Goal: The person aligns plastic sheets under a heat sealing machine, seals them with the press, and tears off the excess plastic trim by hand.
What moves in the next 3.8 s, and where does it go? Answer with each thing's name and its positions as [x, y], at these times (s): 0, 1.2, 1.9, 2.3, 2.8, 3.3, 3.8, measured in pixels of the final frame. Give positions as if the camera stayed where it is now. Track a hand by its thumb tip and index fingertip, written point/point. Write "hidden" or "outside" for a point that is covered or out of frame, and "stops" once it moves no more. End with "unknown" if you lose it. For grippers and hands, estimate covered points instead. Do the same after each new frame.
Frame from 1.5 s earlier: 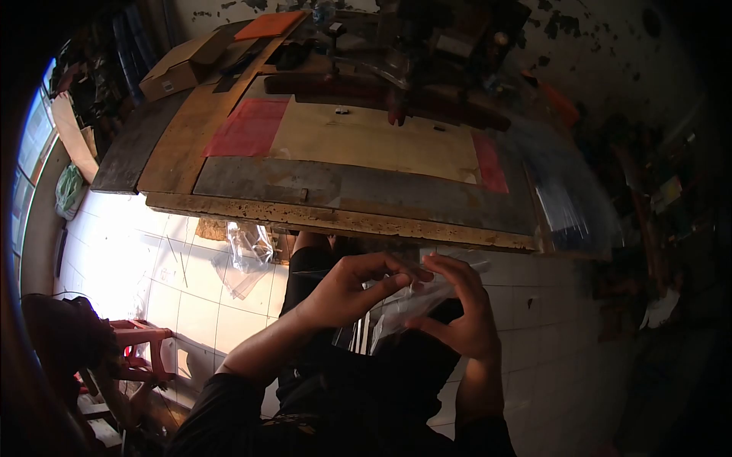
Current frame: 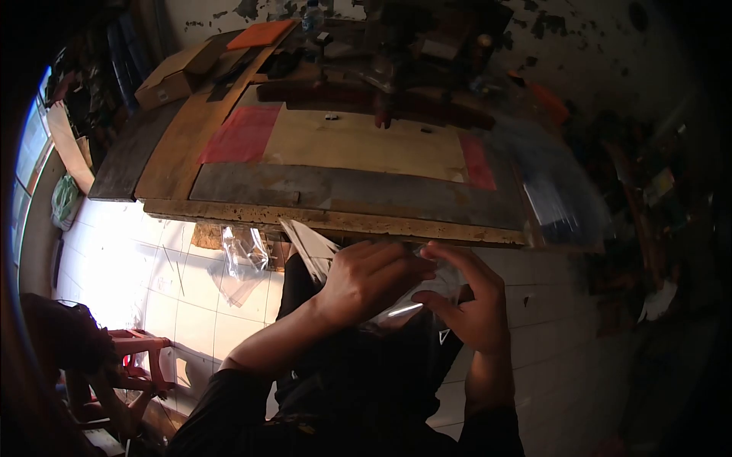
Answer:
clear plastic bag: [383, 291] [407, 291] [418, 286] [411, 274] [399, 256] [395, 242] [396, 251]
left hand: [418, 276]/[422, 268] [356, 271]/[353, 264] [334, 252]/[334, 245] [327, 215]/[331, 189] [323, 198]/[328, 179] [322, 178]/[323, 162] [326, 167]/[325, 148]
right hand: [417, 299]/[434, 251] [476, 242]/[472, 237] [502, 224]/[494, 225] [494, 213]/[488, 215] [472, 212]/[468, 215] [485, 195]/[481, 198] [479, 184]/[478, 189]

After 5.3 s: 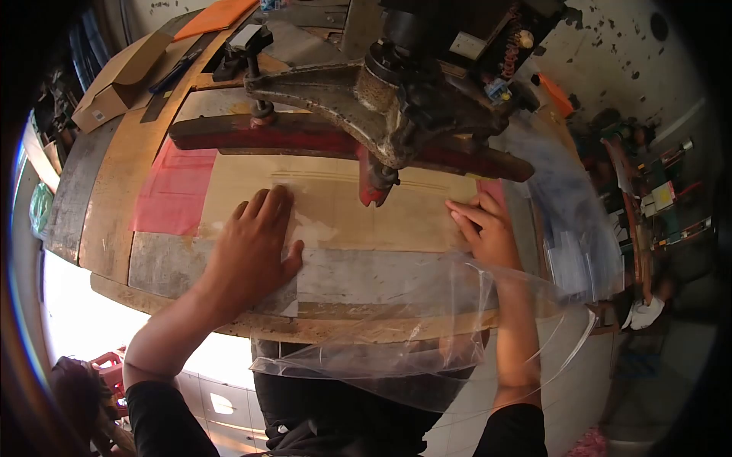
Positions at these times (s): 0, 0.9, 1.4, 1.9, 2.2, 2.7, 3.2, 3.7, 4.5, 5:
clear plastic bag: [400, 291] [371, 287] [366, 286] [366, 290] [368, 290] [378, 295] [380, 302] [381, 307] [366, 293] [366, 312]
left hand: [291, 245]/[288, 196] [301, 244]/[280, 191] [300, 243]/[276, 197] [298, 244]/[277, 196] [299, 245]/[277, 195] [299, 245]/[285, 194] [266, 291]/[261, 259] [260, 295]/[257, 268] unknown
right hand: [456, 217]/[451, 202] [451, 211]/[449, 197] [454, 210]/[450, 196] [453, 207]/[450, 194] [453, 208]/[451, 198] [458, 215]/[456, 200] [506, 274]/[500, 258] [506, 280]/[502, 263] [501, 284]/[505, 267] [502, 283]/[504, 267]

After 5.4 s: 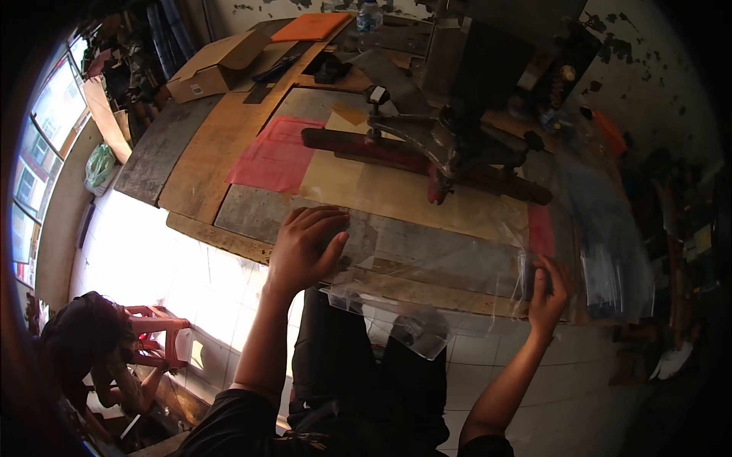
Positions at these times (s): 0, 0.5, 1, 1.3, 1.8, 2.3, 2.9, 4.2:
clear plastic bag: [429, 268] [430, 268] [429, 273] [430, 280] [437, 348] [404, 349] [406, 352] [419, 392]
left hand: [345, 235]/[345, 220] [343, 235]/[342, 223] [346, 242]/[341, 229] [350, 259]/[350, 243] [457, 397]/[484, 361] [453, 444]/[506, 362] outside/[506, 375] [467, 384]/[477, 378]
right hand: [540, 268]/[541, 256] [537, 268]/[540, 258] [536, 254]/[535, 234] [517, 267]/[530, 233] [500, 379]/[542, 345] [493, 396]/[536, 381] [491, 393]/[533, 384] [470, 386]/[492, 363]

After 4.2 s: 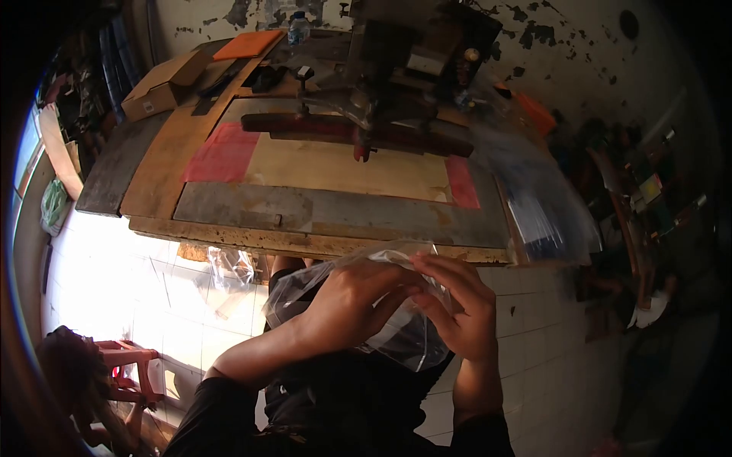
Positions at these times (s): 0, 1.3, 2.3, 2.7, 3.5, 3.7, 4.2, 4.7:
clear plastic bag: [366, 306] [372, 307] [373, 267] [366, 266] [368, 266] [371, 266] [372, 268] [373, 285]
left hand: [409, 292]/[416, 284] [315, 240]/[306, 229] [292, 168]/[295, 150] [285, 165]/[290, 154] [277, 165]/[282, 158] [277, 164]/[282, 153] [281, 167]/[289, 159] [288, 222]/[286, 219]
right hand: [413, 295]/[422, 261] [461, 233]/[457, 233] [474, 188]/[466, 187] [471, 188]/[464, 188] [466, 195]/[459, 196] [470, 196]/[464, 195] [475, 193]/[468, 191] [460, 230]/[457, 230]

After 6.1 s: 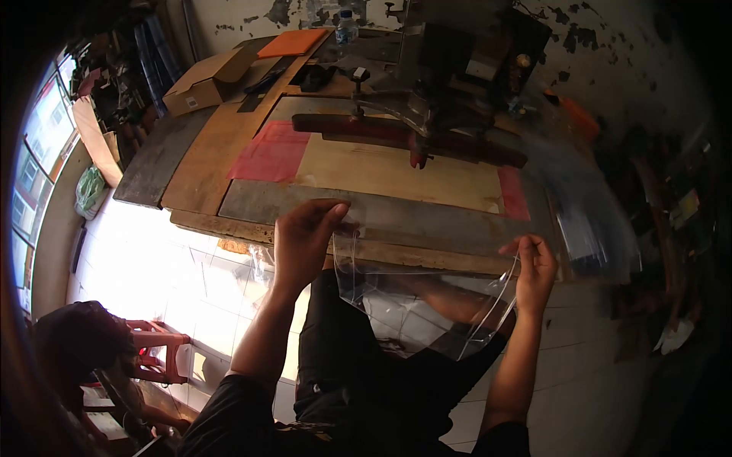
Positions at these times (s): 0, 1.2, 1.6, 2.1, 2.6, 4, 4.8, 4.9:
clear plastic bag: [423, 286] [419, 282] [422, 276] [417, 250] [421, 235] [409, 213] stops
left hand: [343, 207]/[346, 205] [351, 250]/[343, 245] [339, 236]/[335, 234] [353, 162]/[345, 163] [351, 176]/[351, 166] [353, 161]/[354, 154] stops
right hand: [523, 238]/[515, 241] [499, 260]/[495, 257] [507, 258]/[504, 257] [479, 185]/[484, 189] [480, 185]/[478, 181] [479, 178]/[474, 169] stops

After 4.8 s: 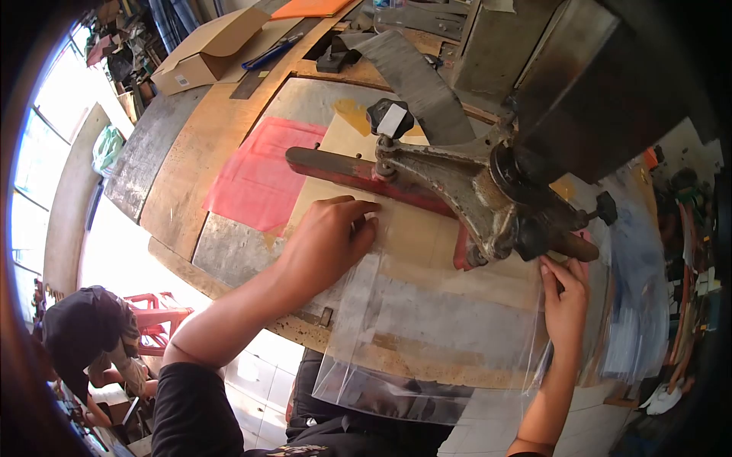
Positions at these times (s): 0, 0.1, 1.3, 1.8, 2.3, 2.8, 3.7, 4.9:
clear plastic bag: [440, 322] [441, 323] [447, 337] [447, 340] [446, 342] [448, 342] [445, 379] outside
left hand: [370, 223]/[375, 210] [370, 224]/[375, 209] [318, 320]/[326, 304] [318, 322]/[325, 308] [318, 322]/[324, 308] [316, 325]/[323, 313] [327, 350]/[325, 324] [339, 329]/[328, 304]
right hand: [548, 269]/[547, 259] [547, 270]/[546, 256] [575, 349]/[560, 339] [575, 350]/[559, 339] [574, 350]/[559, 341] [572, 348]/[559, 338] [551, 386]/[561, 372] outside

